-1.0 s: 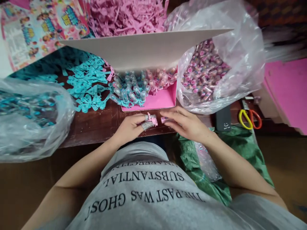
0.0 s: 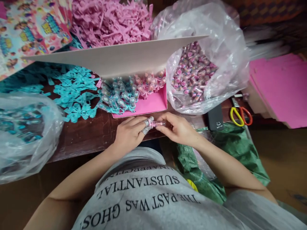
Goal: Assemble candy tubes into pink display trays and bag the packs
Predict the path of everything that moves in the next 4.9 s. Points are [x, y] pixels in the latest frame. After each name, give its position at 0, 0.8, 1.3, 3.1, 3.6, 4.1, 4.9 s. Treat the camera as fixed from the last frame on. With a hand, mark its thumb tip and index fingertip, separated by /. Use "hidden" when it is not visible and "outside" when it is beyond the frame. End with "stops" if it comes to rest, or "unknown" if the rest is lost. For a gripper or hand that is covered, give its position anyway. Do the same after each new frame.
pink plastic candy holder: [151, 123] [147, 119] [147, 121] [150, 90] hidden hidden hidden
pink plastic candy holder: hidden hidden hidden hidden hidden [78, 115] [153, 125]
clear candy tube with pink cap: [159, 123] [151, 112] [154, 113] [156, 84] hidden hidden hidden
clear candy tube with pink cap: hidden [173, 103] [157, 125] [156, 92] hidden hidden hidden
clear candy tube with pink cap: hidden hidden hidden hidden hidden [193, 76] [157, 123]
left hand: [146, 125]/[150, 122] [155, 122]/[153, 122] [152, 125]/[151, 123] unknown
right hand: [154, 131]/[157, 122] [174, 106]/[172, 99] [163, 127]/[157, 120] [158, 90]/[160, 91] [161, 87]/[162, 81] [187, 80]/[186, 75] [156, 119]/[159, 129]

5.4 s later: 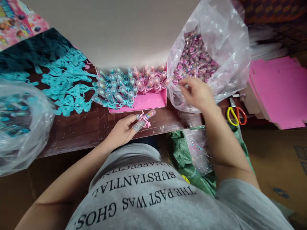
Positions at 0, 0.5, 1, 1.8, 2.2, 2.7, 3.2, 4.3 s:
pink plastic candy holder: [144, 119] [142, 120] [140, 126] [143, 124] [143, 108] [143, 93] hidden hidden
pink plastic candy holder: hidden hidden hidden hidden hidden [70, 68] [95, 132] [135, 129]
clear candy tube with pink cap: [151, 114] [149, 113] [150, 122] [156, 122] [151, 96] hidden hidden hidden
clear candy tube with pink cap: [179, 85] [156, 122] [150, 131] hidden hidden hidden hidden hidden
left hand: [146, 124]/[147, 122] [148, 127]/[146, 123] [141, 130]/[139, 130] [126, 133]/[129, 134] [81, 84]/[82, 79] [78, 71]/[72, 65] [93, 135]/[99, 123] [134, 131]/[136, 134]
right hand: [177, 89]/[175, 92] [161, 125]/[153, 118] [149, 126]/[150, 134] [150, 124]/[143, 118] [148, 96]/[155, 99] [147, 93]/[148, 95] [173, 77]/[174, 61] [168, 111]/[167, 102]

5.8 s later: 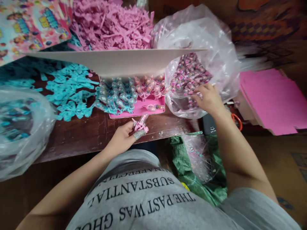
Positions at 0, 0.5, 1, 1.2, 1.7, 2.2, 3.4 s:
pink plastic candy holder: [140, 127] [145, 127] [153, 129] [180, 113] [157, 101] hidden hidden
clear candy tube with pink cap: [143, 119] [152, 120] [165, 124] [198, 112] [166, 97] hidden hidden
clear candy tube with pink cap: hidden [156, 132] [167, 133] [199, 116] hidden hidden hidden
left hand: [147, 130]/[143, 129] [151, 133]/[150, 130] [153, 133]/[151, 133] [163, 126]/[162, 112] [143, 96]/[141, 100] [150, 95]/[154, 93] [149, 97]/[155, 96]
right hand: [190, 94]/[188, 94] [156, 134]/[151, 129] [156, 142]/[156, 118] [180, 117]/[183, 108] [164, 103]/[167, 102] [159, 99]/[160, 97] [163, 95]/[164, 86]

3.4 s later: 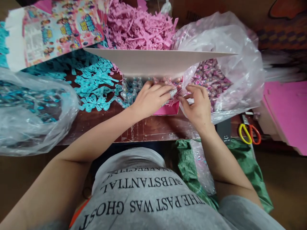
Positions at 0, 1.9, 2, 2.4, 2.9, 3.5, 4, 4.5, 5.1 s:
pink plastic candy holder: hidden hidden hidden [101, 114] [100, 131] [133, 131] [144, 133] [150, 130] [148, 127]
clear candy tube with pink cap: hidden hidden hidden [196, 99] [178, 122] [136, 134] [147, 132] [156, 129] [151, 120]
left hand: [166, 98]/[171, 97] [125, 70]/[124, 72] [116, 67]/[117, 69] [87, 85]/[84, 85] [90, 133]/[103, 126] [129, 136]/[131, 136] [138, 133]/[143, 136] [140, 128]/[148, 125] [153, 128]/[153, 125]
right hand: [179, 97]/[182, 88] [199, 99]/[198, 96] [201, 99]/[201, 95] [192, 104]/[198, 98] [176, 126]/[177, 118] [139, 136]/[132, 131] [153, 133]/[145, 130] [156, 126]/[156, 133] [198, 107]/[197, 102]

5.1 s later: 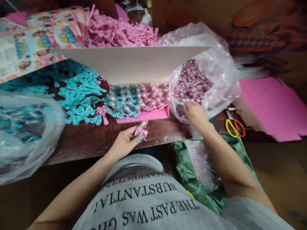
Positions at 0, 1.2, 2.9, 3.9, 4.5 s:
pink plastic candy holder: [141, 132] [156, 113] [148, 110] hidden hidden
pink plastic candy holder: [102, 112] [102, 112] [115, 125] [153, 135] [146, 131]
clear candy tube with pink cap: [143, 125] [168, 111] hidden hidden hidden
left hand: [146, 134]/[145, 130] [134, 124]/[129, 115] [116, 127]/[114, 121] [151, 136]/[153, 138] [150, 136]/[150, 128]
right hand: [187, 107]/[186, 103] [158, 119]/[159, 115] [151, 112]/[151, 106] [158, 135]/[156, 129] [185, 104]/[183, 104]

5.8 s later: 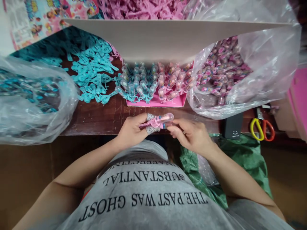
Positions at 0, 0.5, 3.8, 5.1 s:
pink display box with printed lid: [156, 85] [156, 85] [160, 91] [156, 88]
pink plastic candy holder: [153, 123] [171, 138] hidden hidden
clear candy tube with pink cap: [166, 118] [168, 125] hidden hidden
clear candy tube with pink cap: [169, 125] [185, 137] hidden hidden
left hand: [158, 127]/[156, 125] [175, 135]/[171, 133] [111, 81]/[112, 81] unknown
right hand: [167, 129]/[166, 129] [184, 138]/[175, 132] [211, 86]/[205, 87] [195, 94]/[193, 94]

